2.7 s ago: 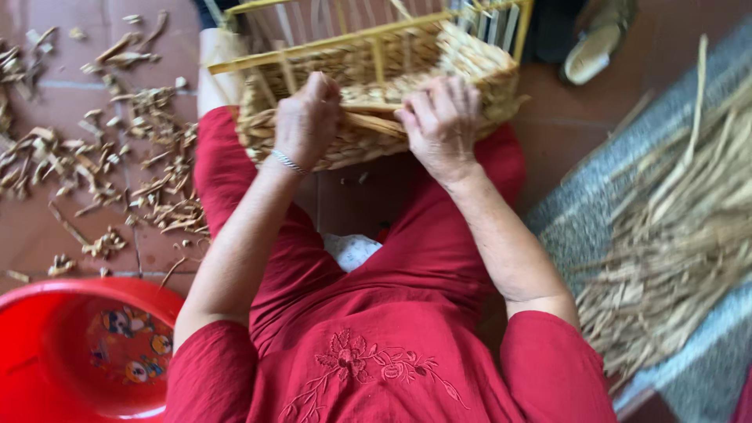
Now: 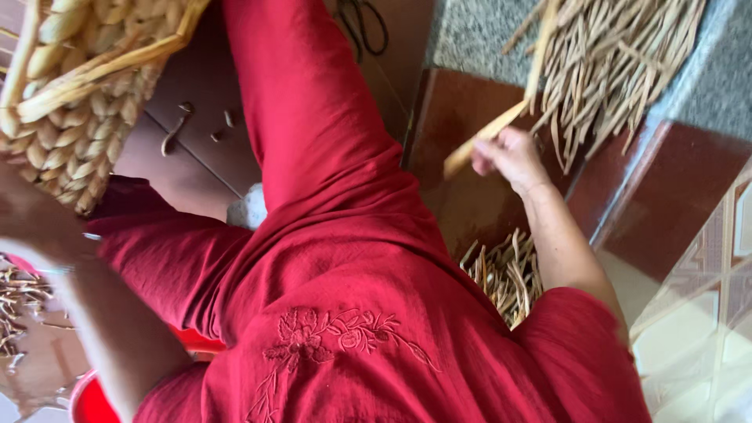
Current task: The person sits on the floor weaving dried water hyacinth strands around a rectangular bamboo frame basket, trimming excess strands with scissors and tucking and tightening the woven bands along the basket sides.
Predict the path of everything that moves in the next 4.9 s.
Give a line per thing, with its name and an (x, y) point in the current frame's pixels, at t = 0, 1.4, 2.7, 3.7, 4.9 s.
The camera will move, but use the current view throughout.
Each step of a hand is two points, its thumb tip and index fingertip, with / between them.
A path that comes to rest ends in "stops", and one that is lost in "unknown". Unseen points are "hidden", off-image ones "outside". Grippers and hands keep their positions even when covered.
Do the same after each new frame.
woven basket with yellow frame: (76, 94) outside (20, 14) (6, 22) (28, 16)
dried water hyacinth strand: (523, 103) outside outside outside (132, 23)
left hand: (21, 149)/(28, 136) (37, 113)/(15, 110) (57, 62)/(31, 39) (46, 79)/(12, 65) (40, 46)/(16, 19)
right hand: (478, 142)/(475, 144) (9, 74)/(15, 61) (120, 62)/(107, 44) (49, 41)/(39, 11) (135, 36)/(103, 13)

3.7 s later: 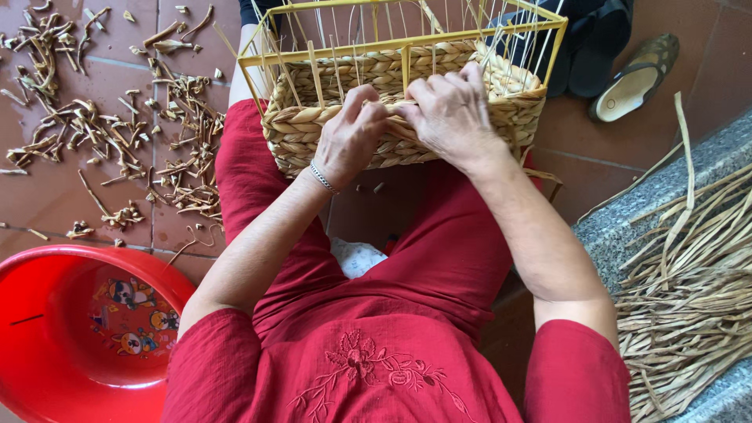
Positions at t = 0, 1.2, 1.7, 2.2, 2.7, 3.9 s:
dried water hyacinth strand: (523, 170) (450, 144) (454, 88) (535, 37) (483, 32) (269, 94)
left hand: (383, 122)/(384, 108) (387, 101)/(397, 87) (395, 108)/(390, 103) (385, 92)/(373, 73) (390, 90)/(390, 85) (263, 102)/(258, 108)
right hand: (402, 110)/(416, 99) (450, 152)/(452, 135) (478, 115)/(480, 85) (556, 113)/(576, 102) (411, 79)/(403, 78) (422, 94)/(421, 95)

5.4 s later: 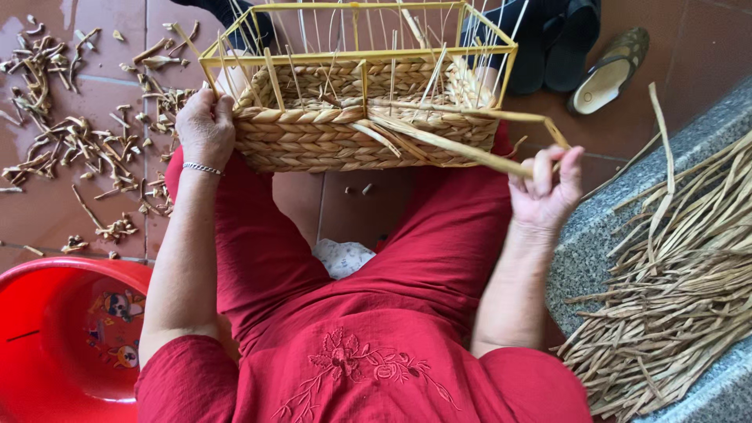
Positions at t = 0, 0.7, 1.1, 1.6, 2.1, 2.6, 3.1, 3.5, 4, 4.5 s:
woven basket with yellow frame: (362, 94) (363, 93) (364, 90) (362, 92) (360, 93) (362, 90) (364, 98) (373, 97) (393, 142) (401, 139)
dried water hyacinth strand: (470, 153) (499, 170) (497, 166) (497, 109) (454, 141) (499, 120) (446, 153) (455, 171) (444, 166) (451, 169)
left hand: (227, 96)/(221, 101) (359, 111)/(356, 108) (393, 108)/(394, 106) (392, 143)/(394, 125) (391, 141)/(392, 116) (377, 132)/(379, 123) (386, 118)/(381, 112) (382, 108)/(378, 110) (365, 117)/(365, 116) (368, 102)/(368, 103)
right hand: (581, 158)/(559, 161) (424, 166)/(435, 157) (397, 150)/(409, 149) (410, 115)/(404, 112) (414, 119)/(415, 121) (398, 118)/(412, 118) (478, 144)/(492, 150) (582, 203)/(600, 195) outside outside

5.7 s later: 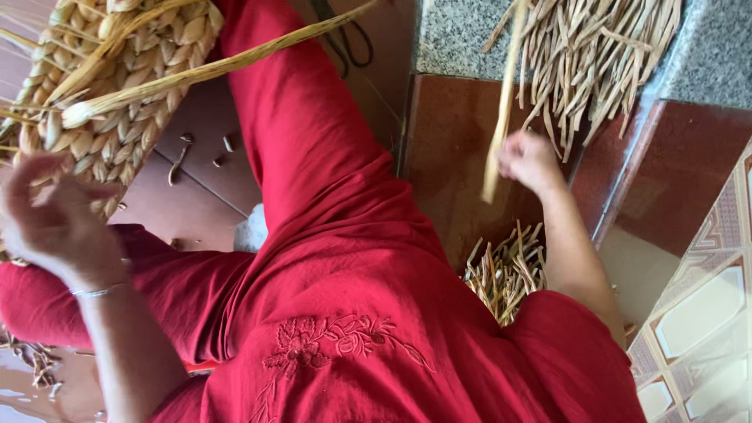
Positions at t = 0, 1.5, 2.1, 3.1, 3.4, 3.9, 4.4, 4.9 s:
woven basket with yellow frame: (94, 94) (15, 110) (24, 108) outside (29, 109) (27, 113) (48, 111) (40, 116)
dried water hyacinth strand: (217, 68) (262, 52) (281, 48) hidden hidden hidden hidden hidden
dried water hyacinth strand: (508, 94) outside outside outside outside outside outside outside
left hand: (80, 183)/(99, 181) (91, 133)/(76, 131) (56, 83)/(33, 82) (89, 88)/(79, 82) (98, 100)/(100, 87) (102, 105)/(77, 102) (89, 54)/outside (76, 50)/(55, 36)
right hand: (498, 152)/(502, 155) (74, 97)/(76, 88) (82, 80)/(55, 69) outside outside (84, 55)/(89, 26) (153, 15)/outside (189, 47)/(169, 38)

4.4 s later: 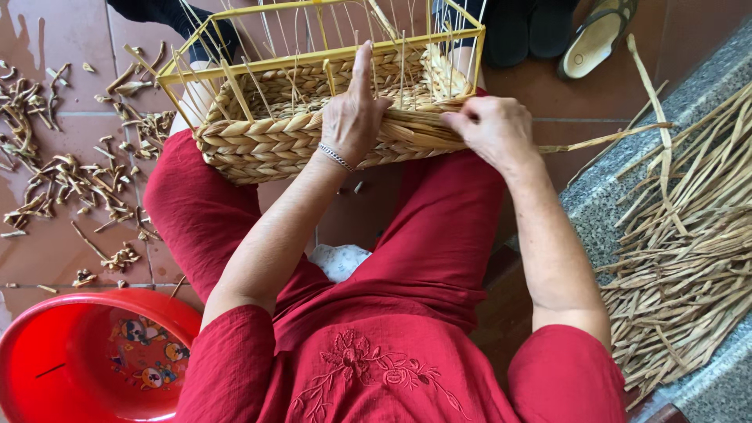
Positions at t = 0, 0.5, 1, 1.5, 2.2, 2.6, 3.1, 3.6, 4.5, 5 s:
dried water hyacinth strand: (552, 148) (547, 145) (548, 162) (526, 127) (528, 128) (528, 152) (432, 125) (442, 131) (555, 123) (533, 105)
left hand: (383, 101)/(356, 48) (391, 100)/(392, 88) (398, 113)/(390, 103) (379, 107)/(371, 93) (395, 136)/(399, 110) (387, 109)/(381, 104) (388, 94)/(387, 90) (407, 133)/(415, 111) (421, 134)/(426, 87) (394, 129)/(412, 119)
right hand: (443, 119)/(460, 122) (447, 149)/(449, 140) (475, 81)/(478, 102) (402, 91)/(407, 93) (417, 105)/(437, 84) (414, 123)/(432, 118) (448, 139)/(464, 128) (445, 146)/(448, 132) (452, 111)/(462, 110) (429, 106)/(446, 86)

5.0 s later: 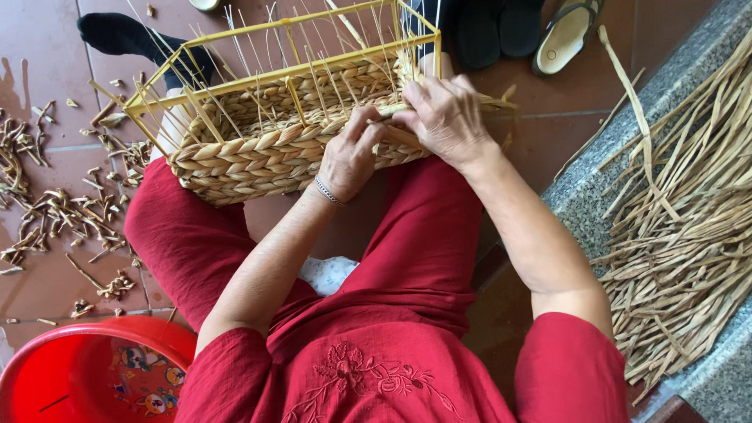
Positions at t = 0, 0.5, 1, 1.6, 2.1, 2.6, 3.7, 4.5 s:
dried water hyacinth strand: (499, 106) (422, 123) (508, 111) (435, 132) (435, 103) (506, 105) (519, 98) (435, 88)
left hand: (367, 139)/(383, 128) (382, 102)/(374, 83) (379, 113)/(380, 106) (391, 131)/(399, 92) (400, 115)/(403, 91) (396, 132)/(396, 129) (404, 99)/(409, 89) (422, 118)/(412, 75)
right hand: (399, 114)/(412, 94) (434, 124)/(456, 126) (534, 114)/(536, 116) (447, 135)/(458, 131) (446, 92)/(454, 84) (400, 101)/(426, 90) (442, 143)/(450, 133) (445, 59)/(444, 53)

